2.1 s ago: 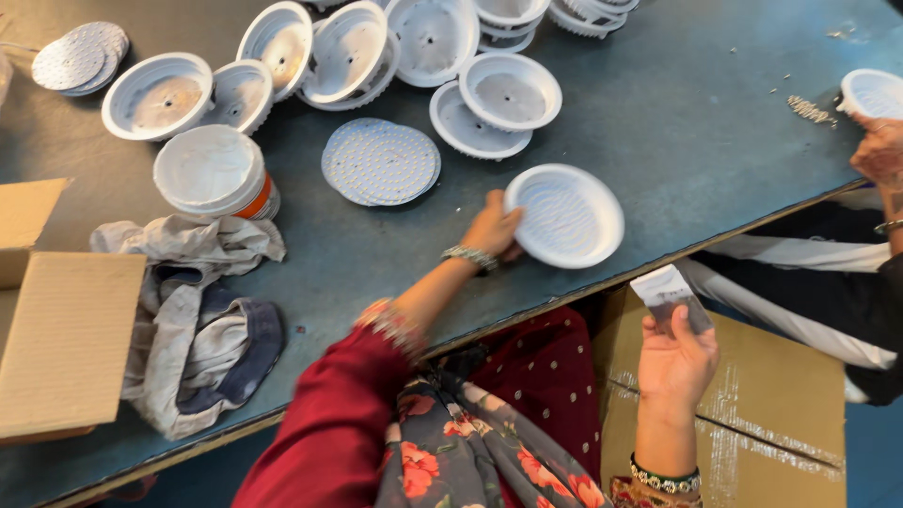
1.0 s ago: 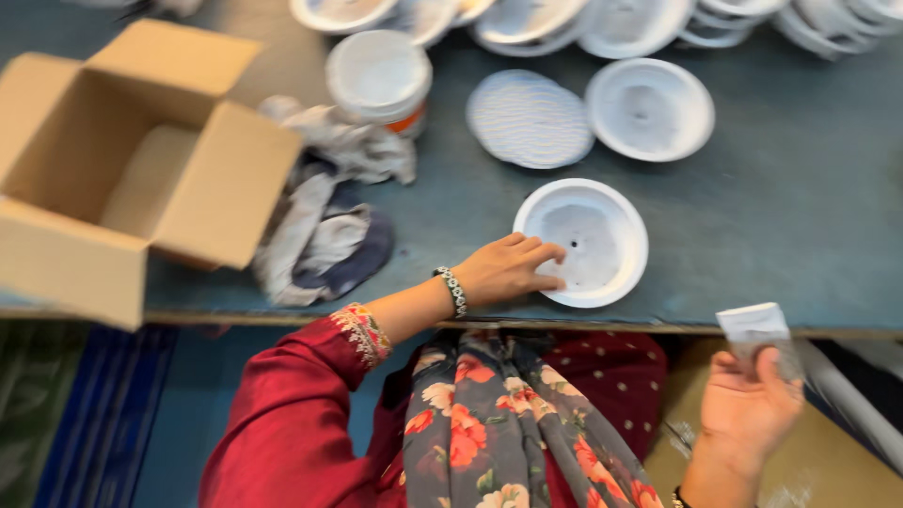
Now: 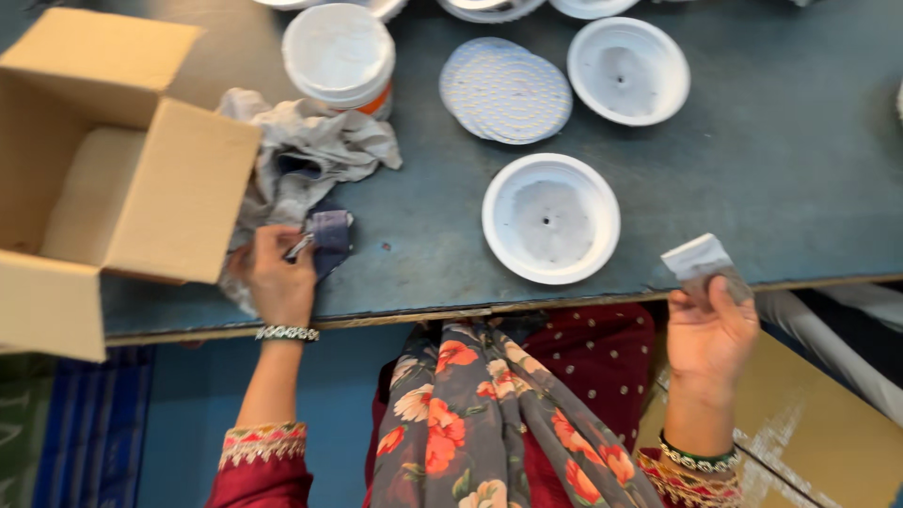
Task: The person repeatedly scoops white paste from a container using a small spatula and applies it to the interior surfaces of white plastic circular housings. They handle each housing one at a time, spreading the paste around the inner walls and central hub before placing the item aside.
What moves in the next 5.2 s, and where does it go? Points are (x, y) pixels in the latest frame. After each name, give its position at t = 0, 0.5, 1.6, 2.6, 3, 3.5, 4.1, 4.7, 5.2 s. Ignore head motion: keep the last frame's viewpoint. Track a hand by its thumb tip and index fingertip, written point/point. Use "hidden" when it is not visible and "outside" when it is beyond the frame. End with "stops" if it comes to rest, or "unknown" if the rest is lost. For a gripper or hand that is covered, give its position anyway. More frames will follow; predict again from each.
white circular plastic housing: (550, 219) (536, 219) (577, 223) (573, 226) (566, 228) (548, 230) (555, 221) (536, 223) (567, 225)
small flat spatula: (705, 270) (645, 245) hidden outside (511, 44) (562, 183) (547, 173) (549, 235) (560, 165)
left hand: (314, 245)/(293, 231) (501, 206)/(486, 171) (523, 174)/(518, 162) (526, 172)/(520, 162) (519, 170)/(523, 169) (517, 168)/(528, 178) (510, 166)/(523, 169) (498, 170)/(511, 174) (515, 168)/(526, 185)
right hand: (724, 282)/(729, 276) (672, 258)/(674, 251) (360, 42)/(362, 49) outside (554, 45)/(549, 27) (579, 201)/(570, 182) (548, 194)/(540, 175) (573, 257)/(561, 234) (580, 180)/(568, 162)

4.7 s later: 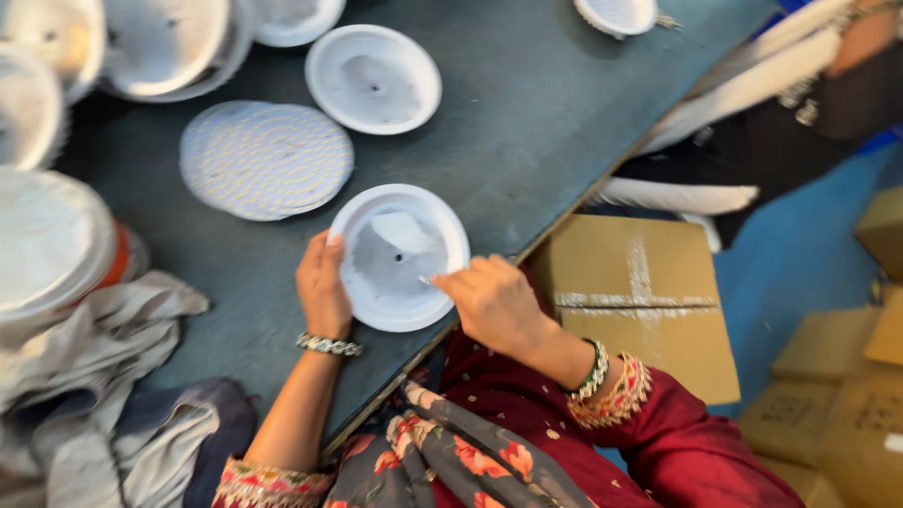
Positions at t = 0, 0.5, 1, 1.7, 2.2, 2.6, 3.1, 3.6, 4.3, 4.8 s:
white circular plastic housing: (399, 257) (422, 247) (418, 244) (422, 244) (420, 244) (420, 245) (420, 244) (416, 238) stops
small flat spatula: (430, 281) (405, 213) (406, 207) (441, 237) (426, 278) (429, 233) (398, 242) (397, 287) (388, 242) (387, 270)
left hand: (339, 236)/(351, 229) (355, 226)/(374, 233) (354, 223)/(372, 221) (357, 225)/(373, 224) (353, 226)/(370, 224) (352, 225)/(370, 225) (355, 223)/(371, 222) (350, 218)/(367, 220) stops
right hand: (462, 289)/(440, 274) (432, 219)/(411, 208) (434, 217)/(414, 207) (470, 252)/(443, 245) (445, 300)/(426, 281) (454, 247)/(435, 236) (420, 250)/(408, 240) (420, 301)/(394, 291) (414, 247)/(395, 238) (416, 282)/(390, 278)

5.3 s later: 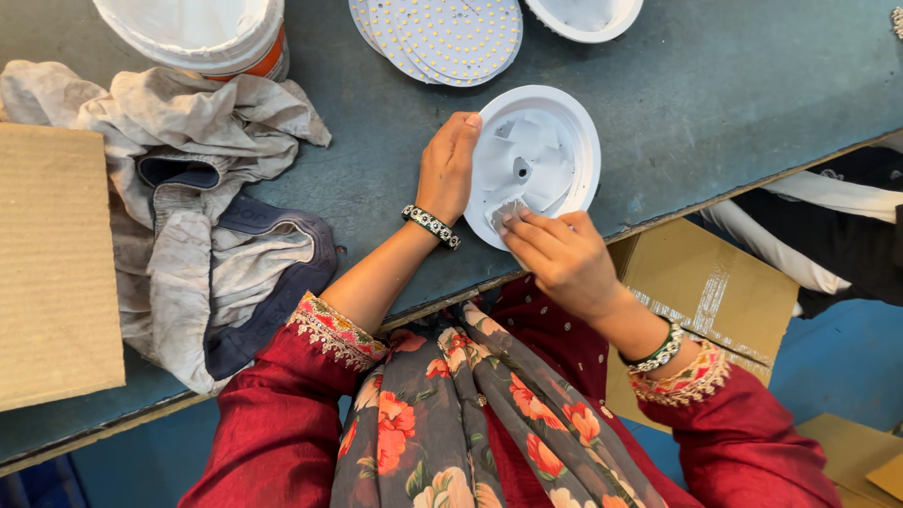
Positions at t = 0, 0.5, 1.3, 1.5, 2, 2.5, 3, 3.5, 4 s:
small flat spatula: (509, 217) (568, 198) (493, 162) (503, 208) (498, 169) (529, 118) outside hidden hidden
right hand: (525, 246)/(510, 231) (601, 204)/(576, 203) (519, 190)/(493, 173) (534, 222)/(505, 208) (513, 194)/(503, 177) (558, 135)/(540, 118) outside outside outside

